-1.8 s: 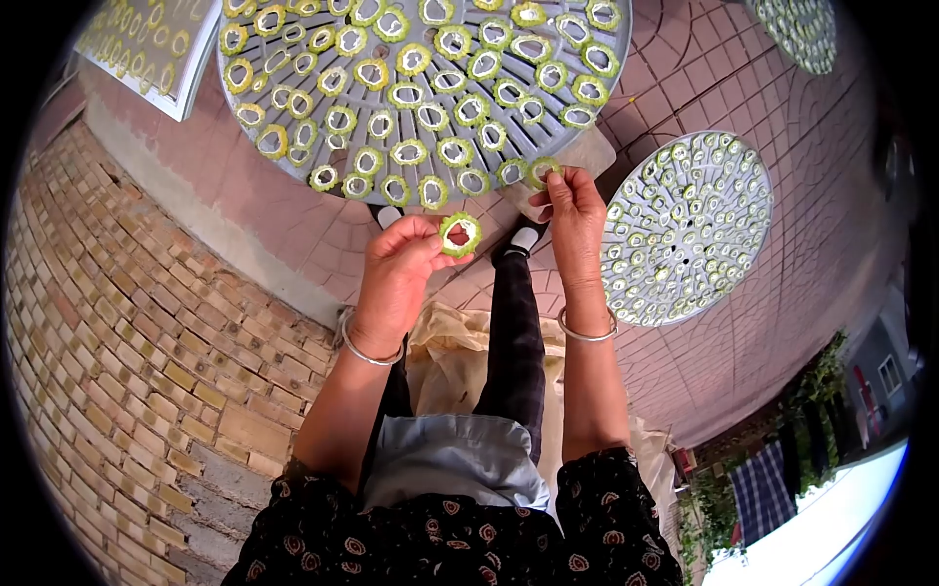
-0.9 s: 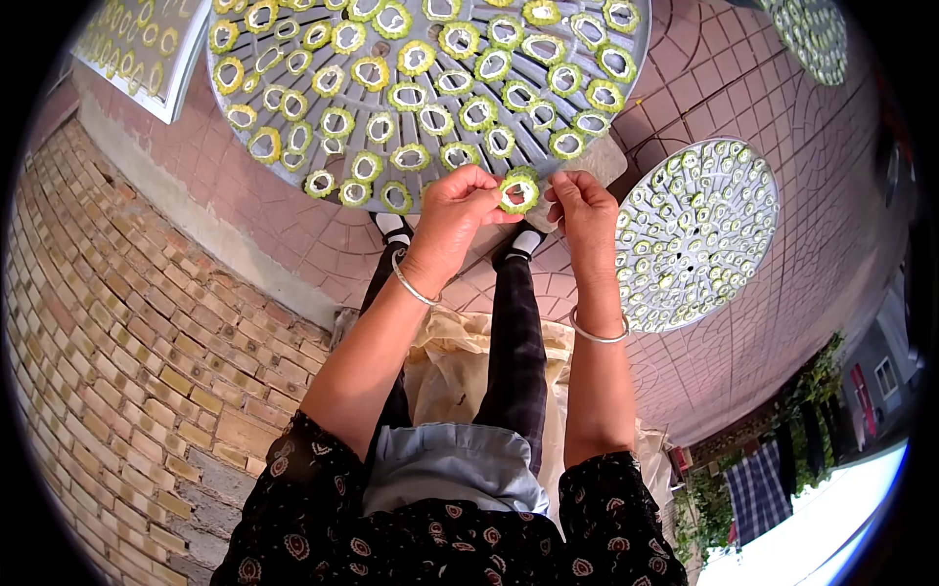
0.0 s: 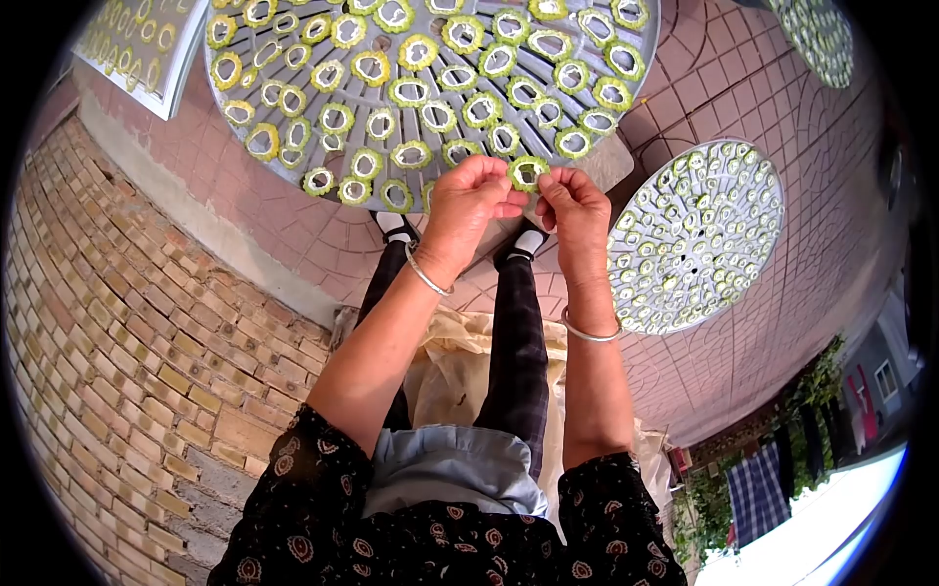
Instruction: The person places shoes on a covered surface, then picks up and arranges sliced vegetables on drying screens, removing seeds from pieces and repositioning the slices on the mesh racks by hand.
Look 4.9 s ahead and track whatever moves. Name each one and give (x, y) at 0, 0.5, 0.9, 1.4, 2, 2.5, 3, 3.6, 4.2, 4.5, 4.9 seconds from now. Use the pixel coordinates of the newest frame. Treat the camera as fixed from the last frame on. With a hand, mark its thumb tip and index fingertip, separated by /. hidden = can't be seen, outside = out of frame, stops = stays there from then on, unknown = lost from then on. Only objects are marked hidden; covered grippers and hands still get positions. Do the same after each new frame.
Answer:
green bitter melon ring: (528, 174) (531, 181) (534, 165) (539, 151) (539, 151) (539, 151) hidden hidden hidden hidden hidden
left hand: (506, 175)/(512, 173) (521, 172)/(522, 159) (514, 169)/(512, 162) (495, 187)/(498, 180) (375, 357)/(372, 344) (356, 398)/(357, 390) (228, 419)/(226, 411) (235, 453)/(239, 446) (121, 384)/(122, 379) (80, 359)/(81, 351) (53, 327)/(55, 319)
right hand: (544, 176)/(542, 178) (543, 189)/(552, 182) (543, 181)/(549, 176) (546, 162)/(556, 163) (547, 175)/(560, 184) (509, 261)/(522, 268) (522, 475)/(527, 473) (327, 426)/(350, 422) (85, 403)/(92, 403) (61, 288)/(68, 288) unknown

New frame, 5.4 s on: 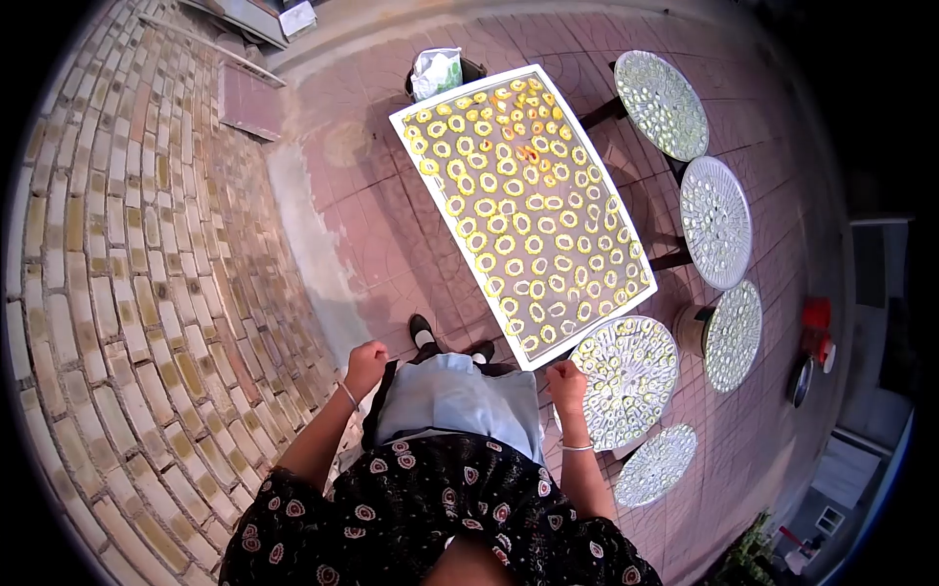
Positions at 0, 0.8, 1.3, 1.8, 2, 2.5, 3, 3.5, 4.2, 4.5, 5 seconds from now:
curled orange bitter melon slice: hidden (532, 153) (532, 153) (532, 153) (531, 151) (533, 149) (527, 144) (510, 195) (543, 165) stops
left hand: (384, 353)/(385, 349) (414, 256)/(414, 254) (394, 225)/(395, 214) (393, 223)/(392, 212) (391, 222)/(392, 210) (393, 218)/(396, 207) (498, 136)/(500, 135) (531, 155)/(537, 153) (532, 156)/(535, 155) (534, 154)/(537, 154) (532, 142)/(531, 142)
right hand: (553, 368)/(552, 369) (556, 281)/(556, 283) (526, 198)/(529, 200) (535, 158)/(542, 157) (536, 156)/(541, 154) (533, 152)/(535, 155) (528, 149)/(530, 150) (511, 200)/(514, 200) (542, 170)/(544, 171) stops

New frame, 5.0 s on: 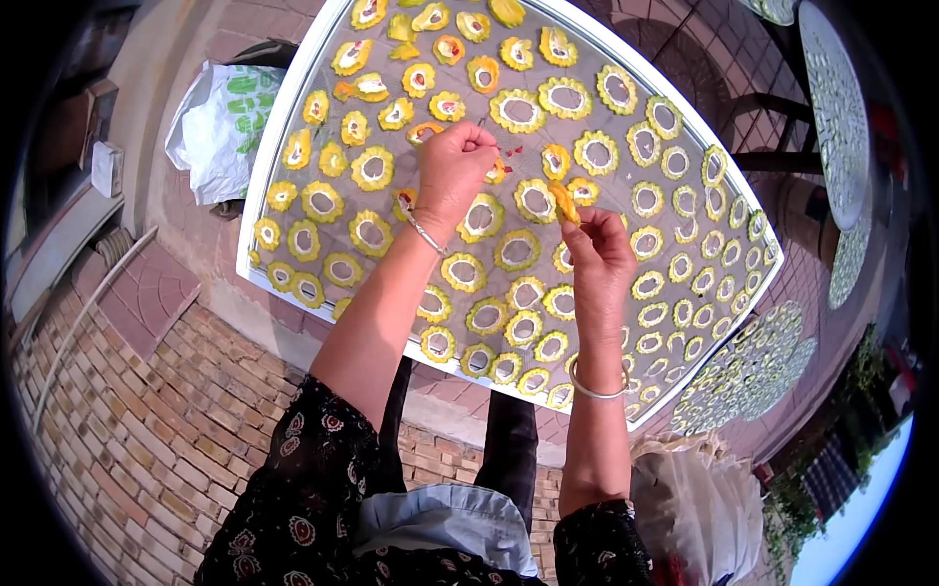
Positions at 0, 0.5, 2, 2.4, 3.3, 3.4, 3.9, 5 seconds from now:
curled orange bitter melon slice: (563, 201) (513, 157) stops
red bitter melon seed: hidden (467, 198) hidden hidden hidden hidden hidden outside
left hand: (497, 148)/(494, 145) (456, 201)/(457, 194) unknown
right hand: (565, 225)/(575, 217) (507, 217)/(514, 191) unknown

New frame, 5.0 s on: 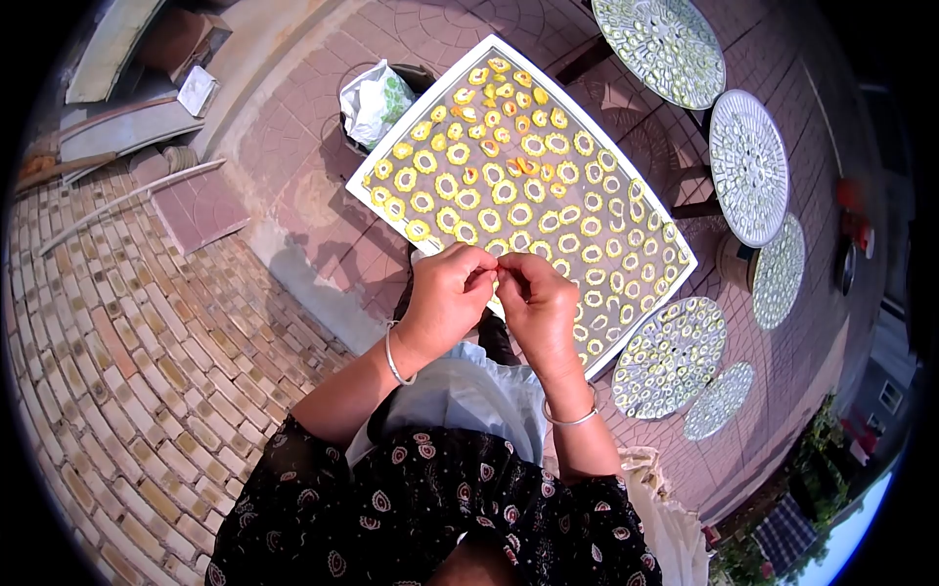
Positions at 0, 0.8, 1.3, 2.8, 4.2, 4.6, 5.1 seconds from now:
red bitter melon seed: (497, 268) (477, 247) (441, 211) (389, 212) hidden hidden hidden
left hand: (488, 271)/(493, 264) (467, 249)/(474, 242) (428, 218)/(441, 212) (384, 216)/(387, 214) (419, 313)/(420, 308) stops
right hand: (504, 273)/(506, 263) (512, 237)/(505, 227) (488, 201)/(480, 193) (396, 213)/(394, 200) (513, 171)/(518, 173) stops

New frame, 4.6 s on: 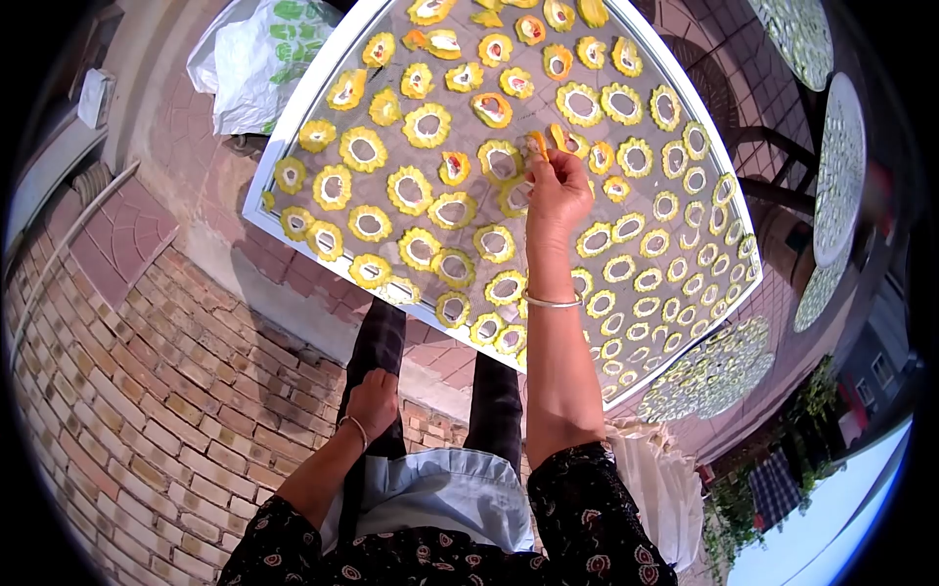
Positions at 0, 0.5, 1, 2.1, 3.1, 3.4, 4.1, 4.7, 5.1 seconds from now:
yellow bitter melon ring: (516, 198) (516, 198) (516, 198) (516, 198) (552, 182) (535, 193) stops
right hand: (538, 153)/(542, 159) (540, 155)/(544, 161) (531, 146)/(537, 150) (540, 181)/(544, 170) (556, 194)/(561, 186) (521, 215)/(526, 206) (514, 178)/(524, 170) (489, 168)/(494, 161) (459, 173)/(467, 163)

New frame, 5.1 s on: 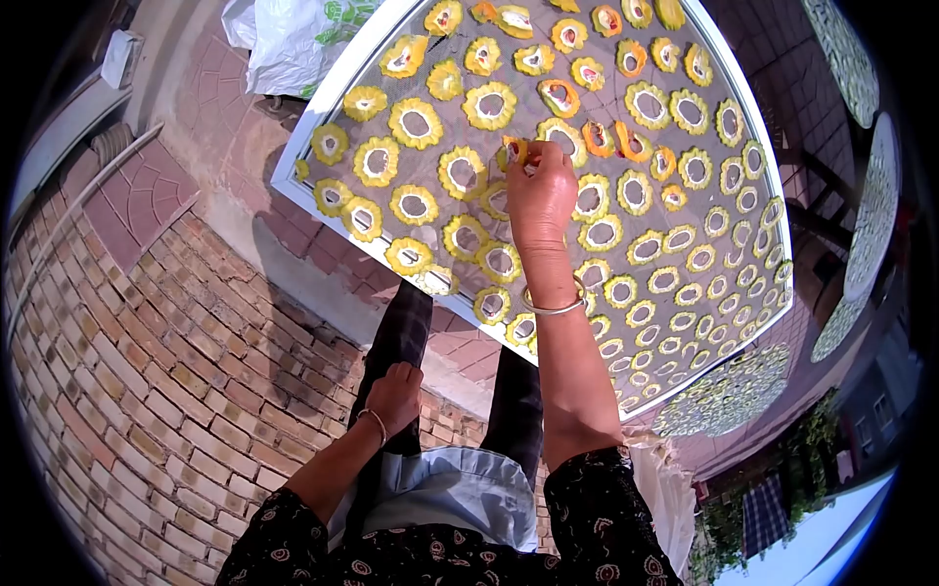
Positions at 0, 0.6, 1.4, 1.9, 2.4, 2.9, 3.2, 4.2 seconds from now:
small yellow-orange bitter melon slice: (514, 151) (510, 183) (487, 170) stops
right hand: (519, 161)/(530, 151) (515, 199)/(520, 193) (518, 147)/(525, 147) (514, 146)/(516, 146) (522, 152)/(526, 149) (519, 151)/(518, 147) (516, 155)/(512, 151) (454, 212)/(461, 189)

